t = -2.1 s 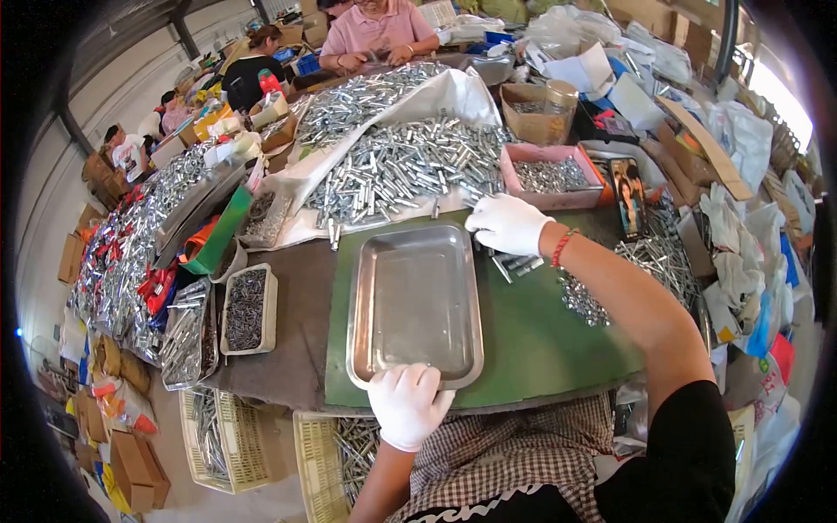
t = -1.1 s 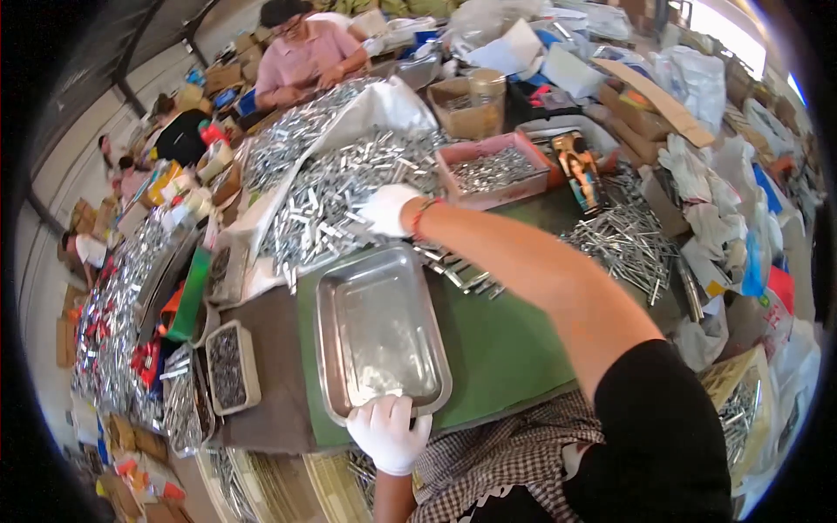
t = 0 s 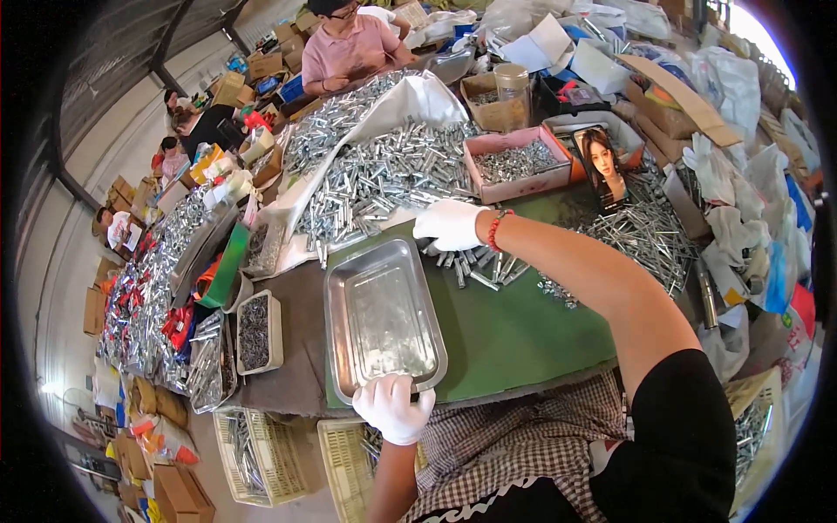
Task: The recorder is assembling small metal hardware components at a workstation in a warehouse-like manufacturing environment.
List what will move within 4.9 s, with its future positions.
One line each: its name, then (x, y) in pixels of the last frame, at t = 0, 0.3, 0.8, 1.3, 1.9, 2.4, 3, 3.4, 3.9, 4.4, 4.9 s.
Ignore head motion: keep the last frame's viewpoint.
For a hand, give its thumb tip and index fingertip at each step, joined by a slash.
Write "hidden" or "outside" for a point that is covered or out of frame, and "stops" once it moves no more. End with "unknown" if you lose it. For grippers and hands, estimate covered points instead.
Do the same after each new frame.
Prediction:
rectangular steel tray: (385, 319) (395, 314) (399, 308) stops
silver metal sleeve: hidden hidden (526, 352) (516, 353) (524, 383) (544, 364) (536, 345) (535, 342) (536, 341) (532, 355) (533, 355)
left hand: (419, 389)/(408, 389) (428, 383)/(417, 381) (528, 367)/(516, 342) (515, 365)/(504, 354) (516, 392)/(512, 391) (529, 380)/(535, 375) (527, 359)/(515, 332) (523, 354)/(514, 331) (524, 347)/(522, 331) (530, 359)/(530, 339) (535, 360)/(536, 336)
right hand: (432, 245)/(425, 239) (438, 219)/(438, 210) (543, 356)/(537, 342) (582, 394)/(594, 379) (655, 371)/(658, 358) (560, 357)/(555, 358) (558, 348)/(557, 333) (555, 351)/(555, 336) (555, 349)/(557, 336) (513, 263)/(514, 259) (488, 246)/(499, 241)

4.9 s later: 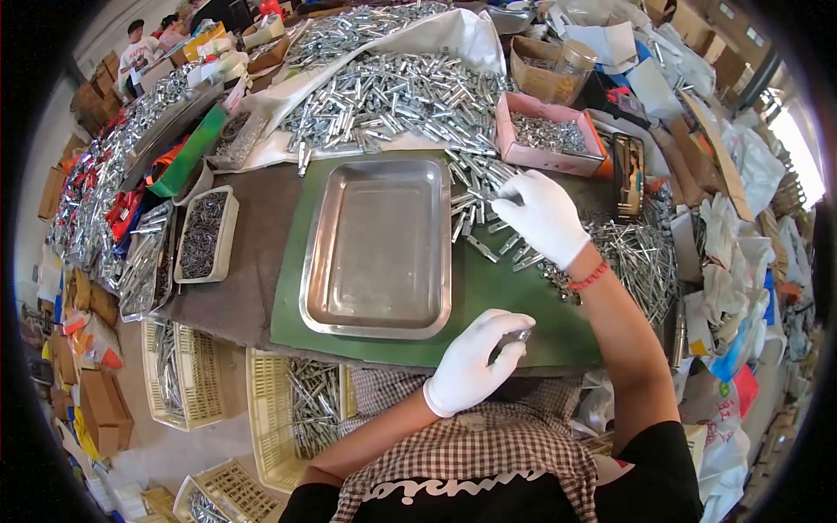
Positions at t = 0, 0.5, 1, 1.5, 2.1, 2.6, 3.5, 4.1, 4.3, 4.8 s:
silver metal sleeve: (515, 337) (508, 334) (518, 333) (527, 331) (533, 331) (537, 335) (541, 334) (546, 333) (545, 333) hidden
silver metal sleeve: hidden (505, 293) (529, 286) stops
thin metal rod: hidden hidden hidden hidden (615, 312) (556, 332) (572, 331) (563, 331) (565, 331) (575, 325)
left hand: (514, 343)/(526, 319) (508, 345)/(512, 323) (517, 352)/(525, 342) (515, 337)/(517, 328) (520, 341)/(522, 328) (528, 343)/(530, 332) (529, 340)/(533, 335) (534, 341)/(538, 333) (533, 341)/(537, 334) (528, 343)/(527, 336)
right hand: (497, 205)/(507, 204) (519, 302)/(526, 299) (634, 293)/(638, 293) (648, 278)/(652, 279) (616, 327)/(614, 312) (573, 340)/(566, 330) (614, 300)/(613, 295) (573, 330)/(569, 322) (561, 332)/(559, 320) (548, 344)/(546, 321)

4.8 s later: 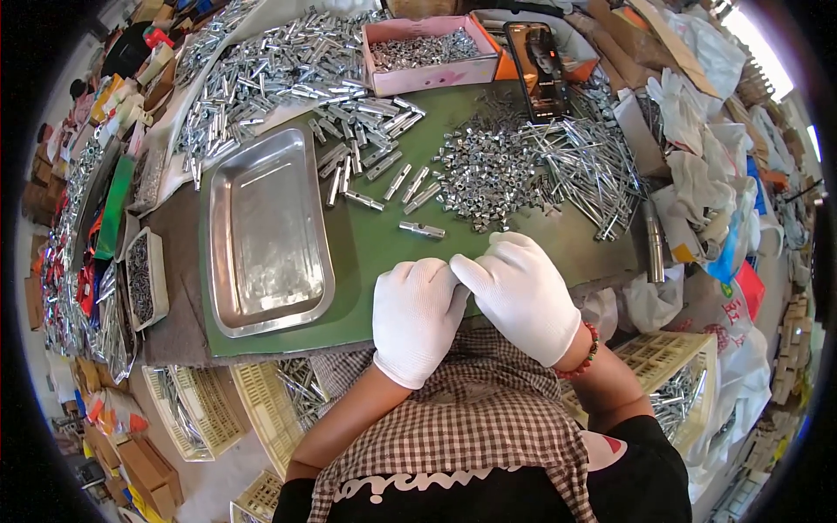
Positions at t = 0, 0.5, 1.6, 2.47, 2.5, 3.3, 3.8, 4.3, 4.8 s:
silver metal sleeve: hidden hidden (472, 278) hidden hidden (238, 181) stops
thin metal rod: (505, 259) (515, 250) (513, 253) hidden hidden (271, 162) stops
thick steel cylinder tool: (653, 242) (653, 242) (515, 291) (652, 235) stops
left hand: (456, 290)/(450, 284) (460, 283)/(455, 278) (465, 291)/(460, 281) (317, 248)/(313, 242) (281, 234)/(277, 227) (369, 210)/(371, 185) (428, 226)/(438, 205) (475, 230)/(472, 197) (463, 218)/(468, 195)
right hand: (477, 288)/(463, 263) (488, 293)/(467, 263) (501, 318)/(510, 265) (552, 240)/(551, 221) (551, 238)/(550, 220) (535, 238)/(536, 223) (563, 217)/(570, 195) (534, 203)/(530, 195) (558, 186)/(550, 176)

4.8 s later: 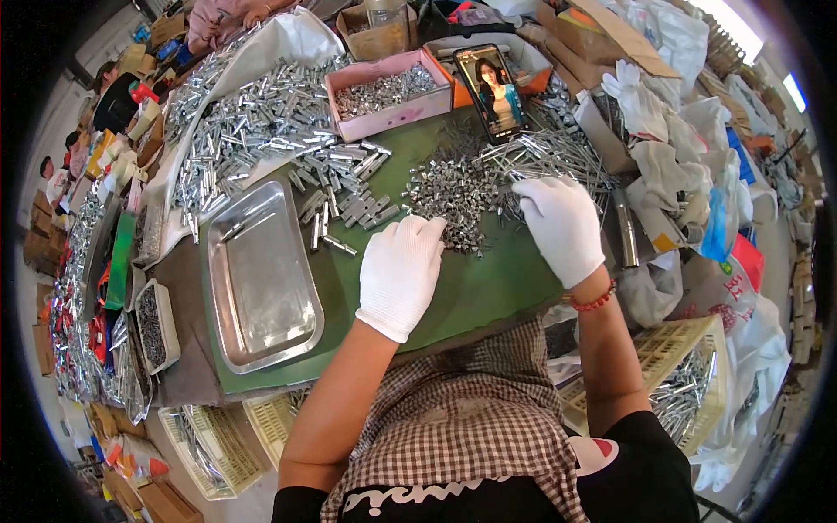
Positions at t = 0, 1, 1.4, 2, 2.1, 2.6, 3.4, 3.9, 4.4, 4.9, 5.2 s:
handful of small dark springs: hidden hidden hidden hidden hidden hidden hidden (138, 311) (244, 165) (466, 190) (497, 202)
left hand: (438, 245)/(439, 223) (408, 310)/(411, 290) (413, 312)/(414, 292) (409, 346)/(413, 327) (369, 351)/(375, 331) (154, 316)/(146, 315) (152, 305)/(150, 316) (118, 309)/(125, 314) (225, 127)/(242, 149) (458, 147)/(465, 171) (501, 184)/(488, 186)
right hand: (525, 201)/(516, 192) (537, 203)/(531, 199) (530, 200)/(529, 197) (534, 186)/(533, 182) (560, 191)/(558, 184) (564, 238)/(564, 228) (548, 246)/(547, 239) (554, 237)/(555, 228) (543, 243)/(544, 233) (521, 222)/(515, 220) (531, 213)/(529, 205)

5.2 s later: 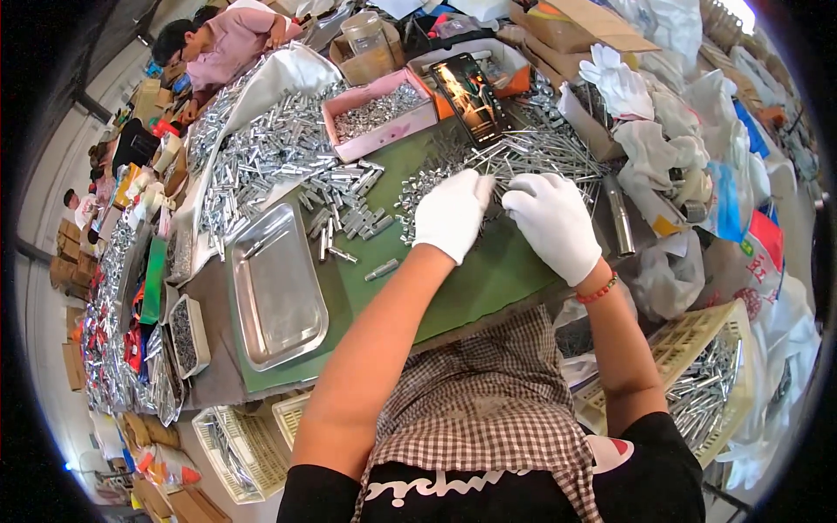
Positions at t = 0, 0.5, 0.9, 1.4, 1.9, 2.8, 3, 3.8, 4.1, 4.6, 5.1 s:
silver metal sleeve: (343, 255) (343, 255) (343, 255) (343, 255) (343, 255) hidden hidden hidden (441, 295) (450, 297) (446, 303)
thin metal rod: hidden hidden hidden (499, 214) (488, 198) (498, 213) (494, 228) (476, 288) (477, 290) (469, 290) (484, 287)
handful of small dark springs: (487, 204) (483, 212) (480, 220) stops
left hand: (490, 186)/(480, 190) (506, 212)/(488, 210) (477, 189)/(476, 191) (447, 157)/(474, 181) (445, 159)/(469, 178) (351, 253)/(355, 249) (351, 259)/(351, 256) (429, 309)/(434, 291) (443, 307)/(438, 297) (446, 316)/(444, 299) (446, 319)/(441, 302)
right hand: (520, 211)/(515, 203) (552, 207)/(555, 192) (550, 205)/(545, 188) (491, 216)/(489, 206) (482, 202)/(483, 200) (499, 220)/(497, 207) (485, 243)/(474, 233) (495, 287)/(487, 283) (495, 287)/(487, 283) (487, 284)/(479, 281) (512, 238)/(513, 237)

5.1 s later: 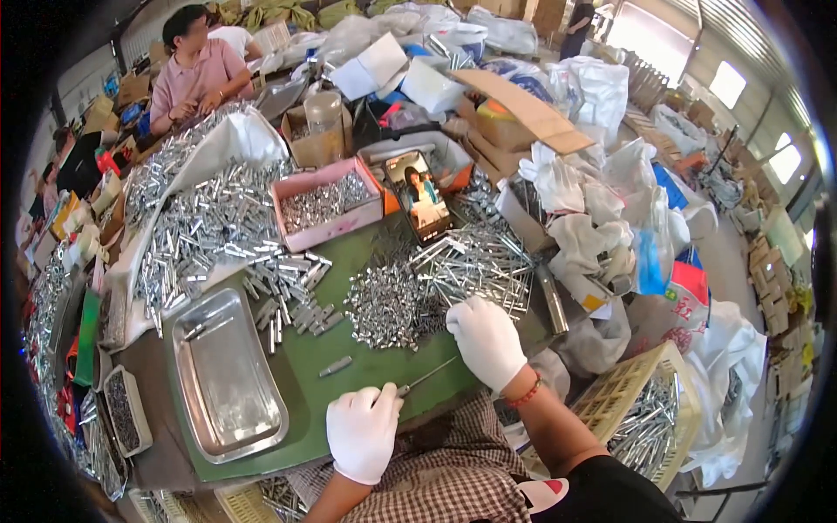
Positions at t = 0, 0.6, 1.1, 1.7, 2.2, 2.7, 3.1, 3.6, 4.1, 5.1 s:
silver metal sleeve: (335, 366) (335, 366) (335, 366) (335, 366) (335, 366) (335, 366) (335, 366) (335, 366) (335, 366) (392, 387)
silver metal sleeve: (400, 391) (398, 388) (401, 387) (404, 386) (395, 392) (400, 391) hidden hidden hidden (192, 339)
thin metal rod: (433, 373) hidden hidden (432, 365) (431, 367) (430, 370) (428, 374) (300, 350) (215, 323) (217, 324)
thin metal rod: hidden hidden hidden hidden hidden hidden hidden hidden (470, 318) (423, 376)
thick steel cylinder tool: (551, 298) (551, 298) (551, 298) (553, 284) (443, 386) (555, 279) (559, 284) stops
left hand: (399, 405)/(393, 390) (399, 400)/(395, 386) (397, 403)/(392, 399) (403, 396)/(397, 381) (404, 395)/(399, 383) (405, 389)/(401, 374) (412, 386)/(403, 384) (226, 353)/(222, 349) (203, 332)/(200, 328) (386, 400)/(382, 393)
right hand: (455, 325)/(455, 324) (412, 384)/(405, 380) (412, 398)/(407, 392) (560, 305)/(570, 277) (453, 415)/(445, 368) (558, 295)/(565, 271) (505, 287)/(504, 284) (511, 310)/(510, 300) (483, 326)/(481, 318) (450, 374)/(439, 371)

